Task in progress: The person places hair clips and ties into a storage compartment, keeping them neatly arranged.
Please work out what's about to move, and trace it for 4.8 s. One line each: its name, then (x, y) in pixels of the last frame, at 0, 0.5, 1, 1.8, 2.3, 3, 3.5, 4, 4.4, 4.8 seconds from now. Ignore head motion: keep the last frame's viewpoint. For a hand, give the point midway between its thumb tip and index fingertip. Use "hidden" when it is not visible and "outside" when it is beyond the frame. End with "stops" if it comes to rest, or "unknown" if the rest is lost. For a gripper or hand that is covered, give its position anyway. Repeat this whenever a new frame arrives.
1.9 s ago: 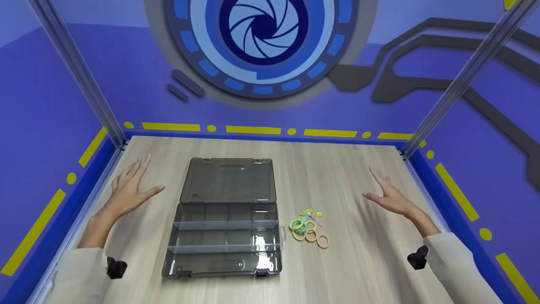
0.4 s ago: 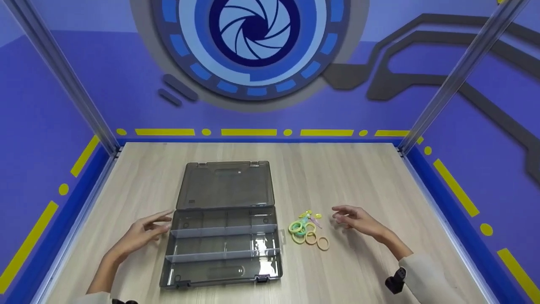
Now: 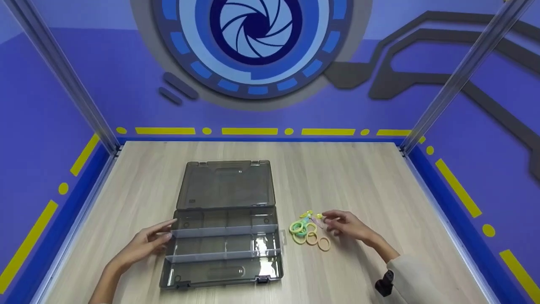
peach hair tie: (324, 244) (324, 244) (324, 244) (325, 237) (318, 229) (300, 227) (296, 224) (289, 222) (274, 218) (256, 222)
left hand: (178, 229) (176, 236) (177, 243) stops
right hand: (328, 222) (326, 236) (325, 240) (328, 233) (322, 227) (306, 226) (301, 223) (293, 221) (280, 218) (262, 221)

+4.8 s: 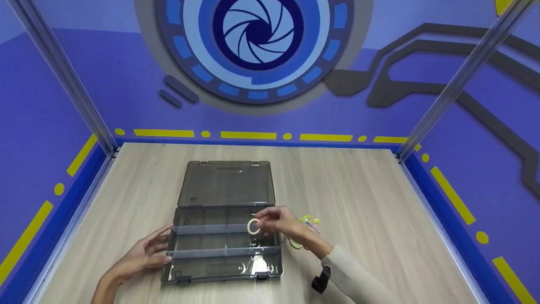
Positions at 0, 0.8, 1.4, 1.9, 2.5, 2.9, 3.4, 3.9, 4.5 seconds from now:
peach hair tie: (254, 226) (230, 233) (218, 238) (206, 241) (199, 243) (193, 245) (185, 249) (181, 249) (180, 249)
right hand: (260, 225) (236, 233) (223, 238) (214, 240) (207, 242) (202, 243) (195, 246) (192, 247) (215, 236)

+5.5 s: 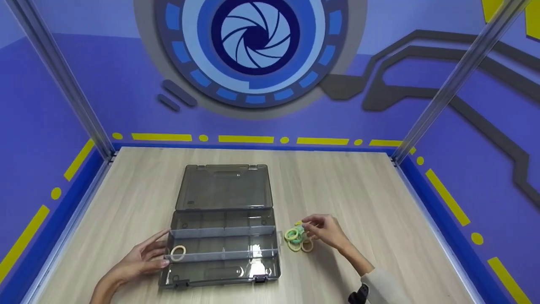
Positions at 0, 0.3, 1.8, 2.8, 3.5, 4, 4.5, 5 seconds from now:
peach hair tie: (306, 245) (306, 245) (315, 241) (303, 234) (287, 233) (269, 233) (254, 233) (232, 239)
right hand: (305, 227) (315, 231) (316, 240) (308, 231) (293, 233) (275, 233) (262, 234) (238, 238)

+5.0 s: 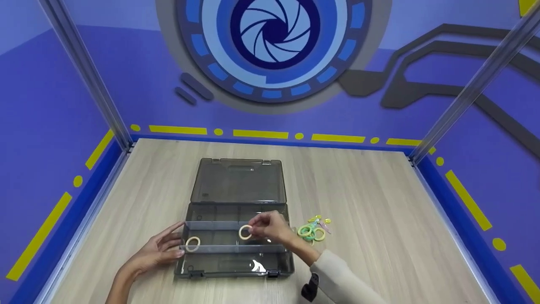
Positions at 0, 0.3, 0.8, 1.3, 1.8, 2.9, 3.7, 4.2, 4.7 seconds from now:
peach hair tie: (246, 232) (228, 236) (216, 239) (209, 242) stops
yellow hair tie: (305, 231) (305, 231) (305, 231) (305, 231) (305, 231) (305, 231) (305, 231) (308, 231) (317, 224)
right hand: (252, 232) (236, 235) (225, 237) (218, 239) (217, 242) (279, 212) (312, 230) (314, 233) (323, 227)

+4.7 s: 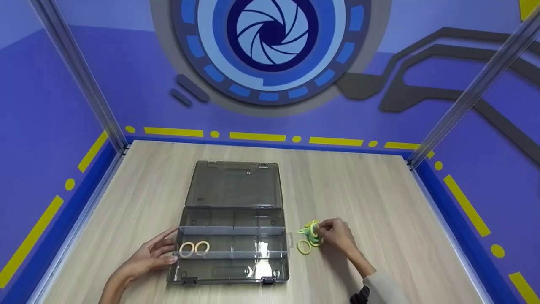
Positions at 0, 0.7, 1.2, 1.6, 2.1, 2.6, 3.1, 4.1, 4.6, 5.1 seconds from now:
yellow hair tie: (314, 230) (336, 225) (333, 225) (330, 225) (317, 224) (305, 226) (295, 228) (263, 235) (248, 240) (235, 243)
green hair tie: (315, 239) (335, 233) stops
right hand: (320, 233) (342, 229) (340, 229) (336, 226) (324, 224) (311, 227) (302, 229) (269, 234) (255, 240) (243, 244)

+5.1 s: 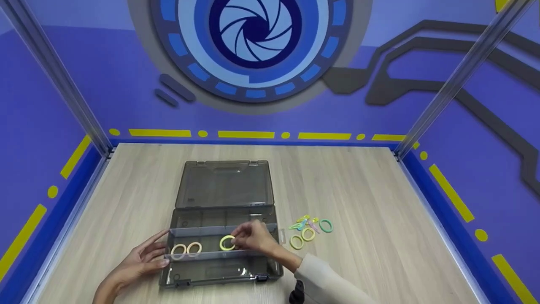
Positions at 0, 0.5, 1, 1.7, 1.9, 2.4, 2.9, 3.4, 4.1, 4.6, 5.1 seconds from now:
yellow hair tie: (228, 242) (218, 245) (212, 247) stops
right hand: (236, 242) (226, 245) (219, 246) (220, 245) (227, 240) (259, 222) (307, 214) (335, 218) (331, 224) (332, 229) (336, 227)

